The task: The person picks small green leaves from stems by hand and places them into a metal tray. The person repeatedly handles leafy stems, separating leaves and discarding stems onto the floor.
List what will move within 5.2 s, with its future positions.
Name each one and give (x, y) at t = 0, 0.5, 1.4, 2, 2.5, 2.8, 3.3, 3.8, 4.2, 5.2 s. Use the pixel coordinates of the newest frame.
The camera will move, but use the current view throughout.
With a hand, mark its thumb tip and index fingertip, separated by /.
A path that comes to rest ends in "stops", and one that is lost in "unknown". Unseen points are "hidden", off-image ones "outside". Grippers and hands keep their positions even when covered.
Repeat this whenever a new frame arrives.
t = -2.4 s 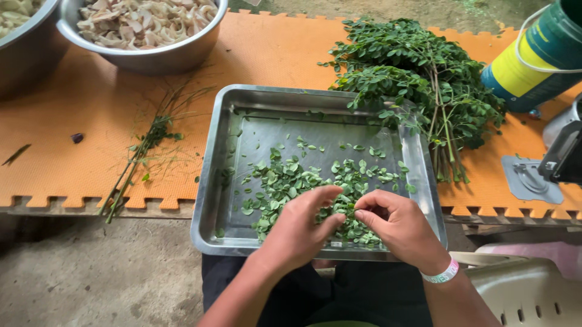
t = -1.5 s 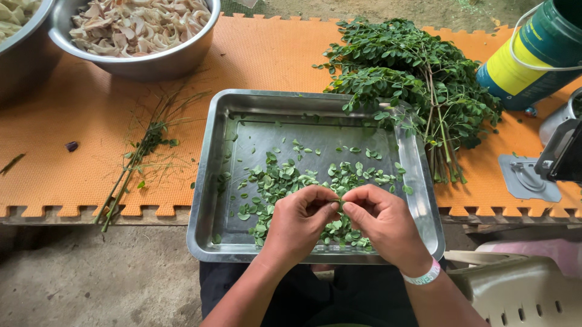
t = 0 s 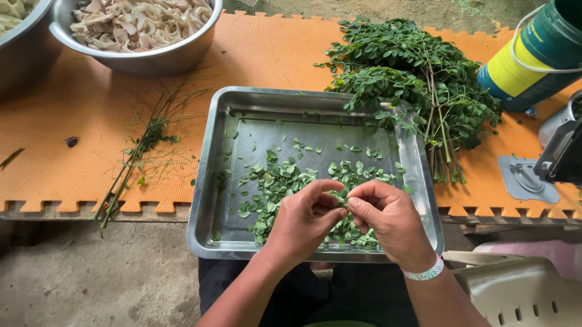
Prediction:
small green leaf sprig: (341, 198) (353, 197) (352, 197) (350, 199) (355, 191) hidden hidden hidden hidden hidden
left hand: (343, 213)/(340, 188) (327, 212)/(327, 192) (348, 203)/(347, 192) (343, 201)/(347, 199) (342, 198)/(336, 202) (283, 178)/(279, 179) (322, 220)/(317, 195) (332, 222)/(328, 190) (322, 219)/(315, 185) (301, 204)/(294, 172)
right hand: (353, 202)/(351, 199) (363, 198)/(359, 197) (360, 201)/(357, 199) (356, 202)/(354, 199) (361, 194)/(361, 191) (354, 212)/(354, 203) (339, 226)/(341, 222) (339, 229)/(336, 217) (345, 216)/(343, 213) (325, 179)/(329, 186)

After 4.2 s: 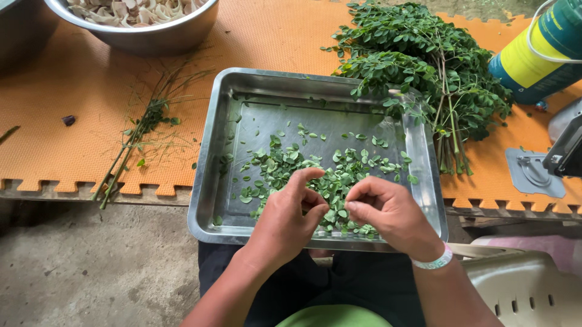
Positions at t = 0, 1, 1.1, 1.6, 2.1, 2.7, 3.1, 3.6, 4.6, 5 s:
left hand: (326, 209)/(320, 174) (304, 193)/(299, 160) (297, 194)/(295, 171) (298, 205)/(297, 191) (328, 202)/(323, 186) (326, 196)/(323, 180) (327, 197)/(322, 174) (337, 203)/(333, 190) (296, 225)/(291, 210) (313, 214)/(311, 179)
right hand: (349, 207)/(347, 204) (330, 168)/(334, 175) (327, 165)/(334, 172) (336, 192)/(337, 184) (344, 195)/(345, 195) (344, 196)/(343, 198) (337, 200)/(338, 198) (348, 186)/(344, 189) (267, 159)/(272, 147) (341, 208)/(336, 195)

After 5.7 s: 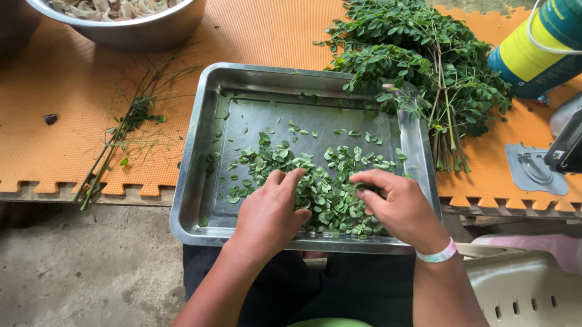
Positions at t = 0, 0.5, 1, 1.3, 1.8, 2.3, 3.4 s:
small yellow-green leaf sprig: hidden hidden (346, 190) (343, 196) (336, 191) (328, 195) hidden
left hand: (307, 215)/(300, 173) (312, 204)/(311, 189) (325, 205)/(320, 189) (342, 202)/(339, 169) (334, 196)/(326, 158) (322, 193)/(303, 147) (314, 220)/(316, 204)
right hand: (359, 193)/(351, 178) (391, 201)/(387, 192) (359, 194)/(359, 187) (356, 204)/(356, 197) (347, 213)/(341, 186) (332, 197)/(334, 193) (325, 174)/(328, 173)

